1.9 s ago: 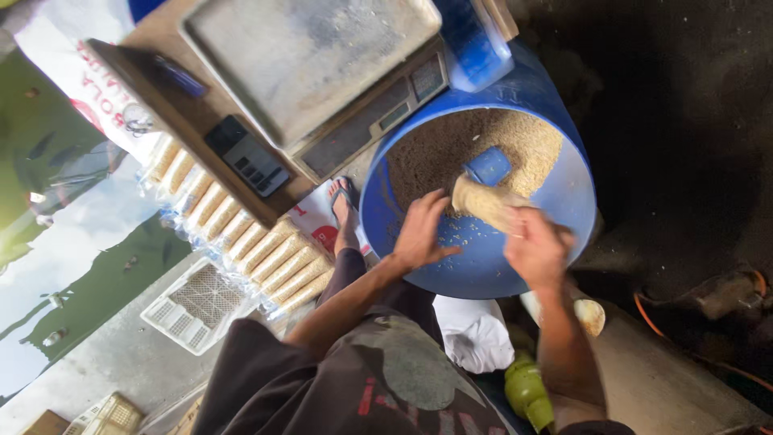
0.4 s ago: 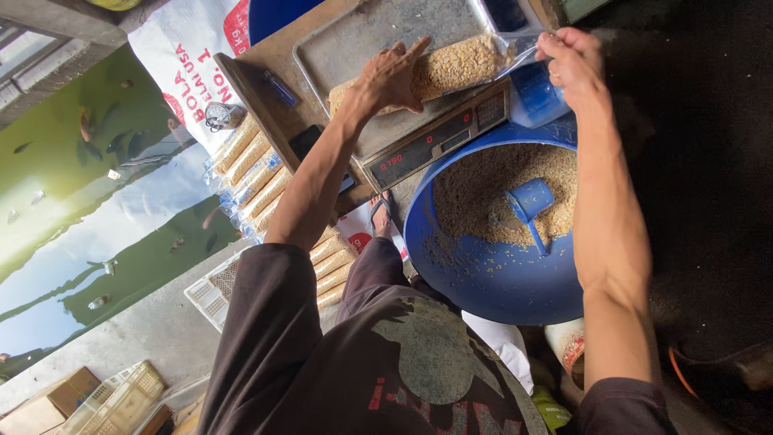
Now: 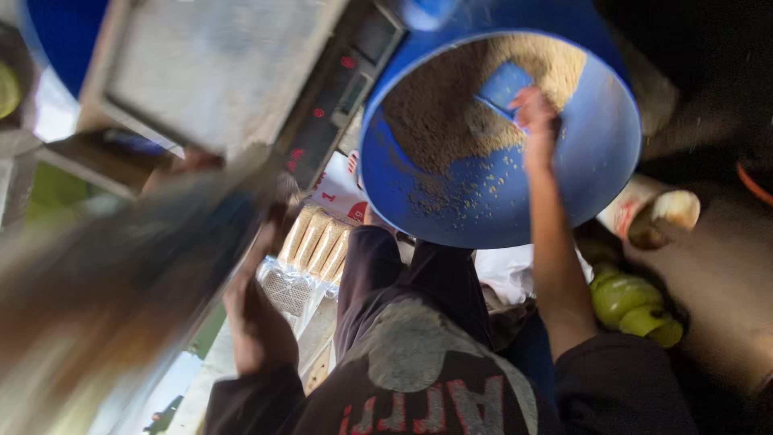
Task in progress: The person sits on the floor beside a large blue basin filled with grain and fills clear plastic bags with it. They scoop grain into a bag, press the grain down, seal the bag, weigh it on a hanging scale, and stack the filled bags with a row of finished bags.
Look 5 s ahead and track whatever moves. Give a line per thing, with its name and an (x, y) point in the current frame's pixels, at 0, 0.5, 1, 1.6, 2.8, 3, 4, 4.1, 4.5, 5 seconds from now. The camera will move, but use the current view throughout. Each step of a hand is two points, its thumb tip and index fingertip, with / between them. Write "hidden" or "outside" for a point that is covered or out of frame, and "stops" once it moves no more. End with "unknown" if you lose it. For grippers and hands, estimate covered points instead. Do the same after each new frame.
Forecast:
clear plastic grain bag with blue label: (133, 284) (332, 219) (433, 159) (467, 132) (413, 281) (292, 292) (212, 203) (202, 205) stops
left hand: (281, 201)/(176, 161) (377, 226)/(312, 194) (430, 147)/(403, 119) (440, 133)/(430, 99) (401, 300)/(361, 272) (277, 319)/(233, 322) unknown
right hand: (535, 103)/(528, 102) (372, 114)/(373, 114) (508, 95)/(503, 107) (547, 122)/(546, 110) (394, 202)/(387, 219) (297, 201)/(295, 214) (197, 170)/(201, 145) (214, 171)/(224, 151) (349, 215)/(351, 207) outside

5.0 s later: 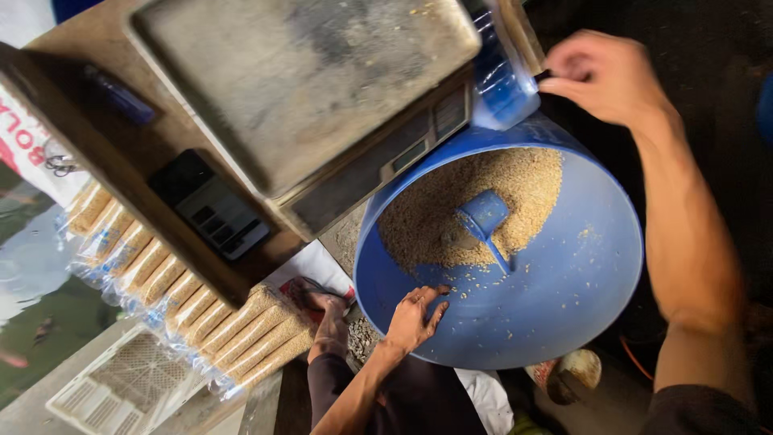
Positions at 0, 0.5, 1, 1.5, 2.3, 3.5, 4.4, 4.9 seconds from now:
clear plastic grain bag with blue label: hidden (497, 82) (451, 259) (421, 266) (417, 242) (427, 266) (364, 257) (378, 259)
clear plastic funnel: hidden hidden hidden hidden (447, 243) (499, 368) (367, 322) (381, 309)
left hand: (446, 305)/(447, 290) (472, 264)/(456, 232) (434, 262)/(438, 258) (429, 260)/(425, 259) (410, 252)/(418, 237) (422, 288)/(429, 274) (343, 300)/(349, 284) (363, 293)/(365, 283)
right hand: (543, 94)/(552, 76) (495, 55)/(492, 55) (467, 267)/(467, 262) (425, 272)/(434, 266) (449, 247)/(454, 247) (516, 340)/(488, 330) (390, 246)/(390, 239) (458, 246)/(463, 242)

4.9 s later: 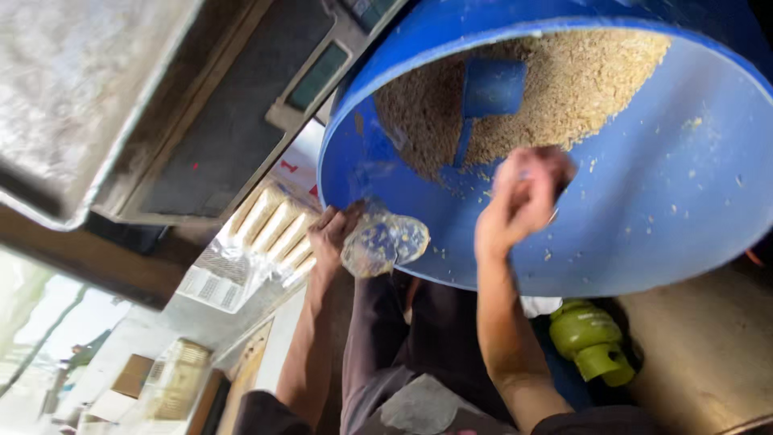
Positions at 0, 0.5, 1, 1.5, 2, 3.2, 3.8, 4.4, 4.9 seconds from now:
clear plastic grain bag with blue label: (377, 181) (376, 171) (373, 186) (393, 162) (415, 136) (445, 141) (441, 135) (452, 138) (445, 143)
blue plastic scoop: (493, 88) (493, 92) (435, 112) (511, 165) (591, 157) (610, 171) (620, 162) (645, 181) (588, 182)
clear plastic funnel: (384, 242) (378, 246) (361, 268) (421, 171) (474, 171) (506, 196) (507, 196) (519, 201) (496, 193)
left hand: (361, 226)/(363, 213) (353, 221)/(354, 208) (347, 238)/(340, 218) (382, 164)/(380, 150) (430, 147)/(442, 139) (460, 183)/(465, 166) (462, 177)/(462, 169) (478, 185)/(480, 172) (468, 178)/(467, 173)
right hand: (472, 167)/(480, 159) (474, 82)/(471, 92) (426, 106)/(441, 116) (498, 188)/(497, 214) (535, 187)/(542, 169) (563, 217)/(571, 204) (559, 212)/(569, 201) (568, 217)/(584, 205) (564, 226)/(585, 209)

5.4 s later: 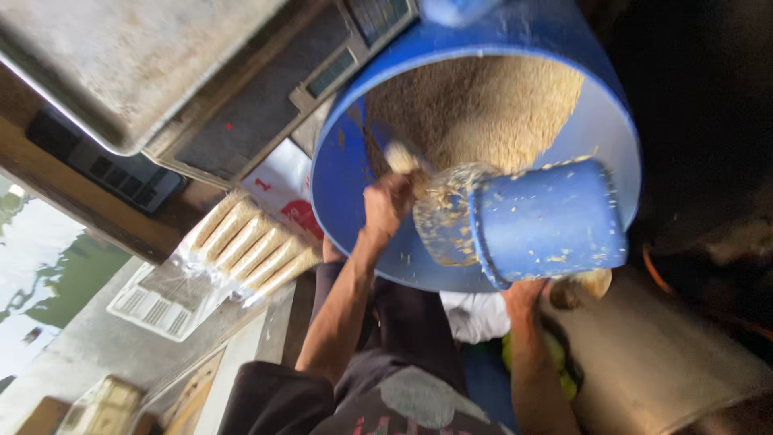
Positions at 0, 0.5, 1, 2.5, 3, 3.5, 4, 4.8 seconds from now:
clear plastic grain bag with blue label: (399, 157) (399, 155) (465, 193) outside outside outside (397, 263) (125, 274)
blue plastic scoop: (547, 225) (473, 112) stops
clear plastic funnel: (452, 215) (422, 186) hidden hidden hidden hidden hidden hidden
left hand: (414, 180)/(413, 176) (414, 172)/(416, 160) (463, 206)/(461, 164) (200, 66)/outside (230, 40)/outside (261, 49)/outside (387, 292)/(335, 232) (77, 324)/(30, 330)
right hand: (509, 243)/(531, 223) (414, 208)/(425, 186) (501, 241)/(507, 237) outside outside outside (421, 211)/(436, 236) (136, 166)/(141, 176)

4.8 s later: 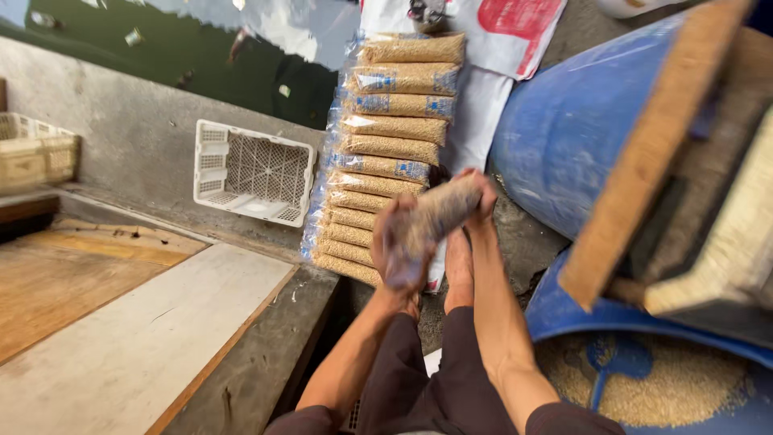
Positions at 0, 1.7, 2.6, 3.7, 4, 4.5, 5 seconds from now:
clear plastic grain bag with blue label: (432, 220) (409, 43) hidden hidden hidden hidden hidden
clear plastic grain bag with blue label: hidden hidden hidden (599, 389) (600, 376) (595, 340) (655, 390)
clear plastic funnel: hidden hidden hidden (649, 383) (617, 368) (582, 352) (566, 398)
left hand: (433, 241)/(391, 199) (423, 149)/(411, 116) (569, 407)/(593, 384) (594, 377)/(579, 375) (604, 379)/(587, 370) (579, 341)/(607, 338) (642, 391)/(666, 395)
right hand: (482, 159)/(469, 163) (452, 157)/(445, 163) outside (609, 417)/(613, 407) (590, 382)/(594, 387) (579, 352)/(580, 358) (570, 401)/(568, 397)

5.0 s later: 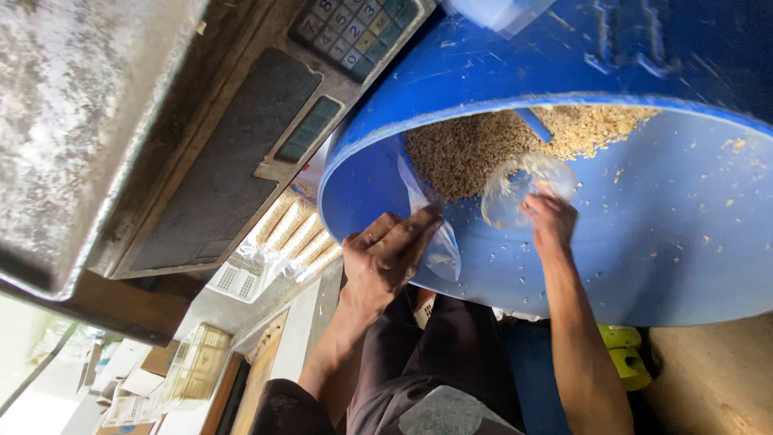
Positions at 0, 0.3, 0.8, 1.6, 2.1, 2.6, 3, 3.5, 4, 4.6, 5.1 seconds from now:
clear plastic grain bag with blue label: (429, 217) (437, 201) (410, 183) (383, 167) (384, 171) (410, 141) (435, 149) (452, 157) (441, 150) (450, 141) (375, 122)
blue plastic scoop: (531, 121) (531, 121) (531, 121) (517, 108) (480, 169) (595, 199) (661, 201) (673, 210) (645, 180) (656, 190) (557, 176)
clear plastic funnel: (527, 191) (526, 332) (428, 233) (406, 243) (408, 235) (479, 200) (518, 213) (518, 236) (526, 229) (518, 220) (433, 202)
left hand: (425, 228)/(433, 218) (440, 231)/(452, 219) (399, 215)/(404, 196) (370, 198)/(372, 194) (376, 188)/(374, 180) (443, 171)/(444, 167) (475, 191)/(475, 178) (468, 208)/(480, 190) (472, 208)/(479, 186) (481, 198)/(484, 182) (408, 180)/(402, 165)
right hand: (535, 188)/(540, 177) (563, 287)/(539, 266) (460, 244)/(448, 195) (484, 122)/(495, 107) (475, 182)/(477, 207) (530, 220)/(528, 197) (571, 229)/(580, 211) (587, 239)/(597, 225) (589, 224)/(611, 211) (580, 236)/(623, 217) (512, 237)/(571, 212)

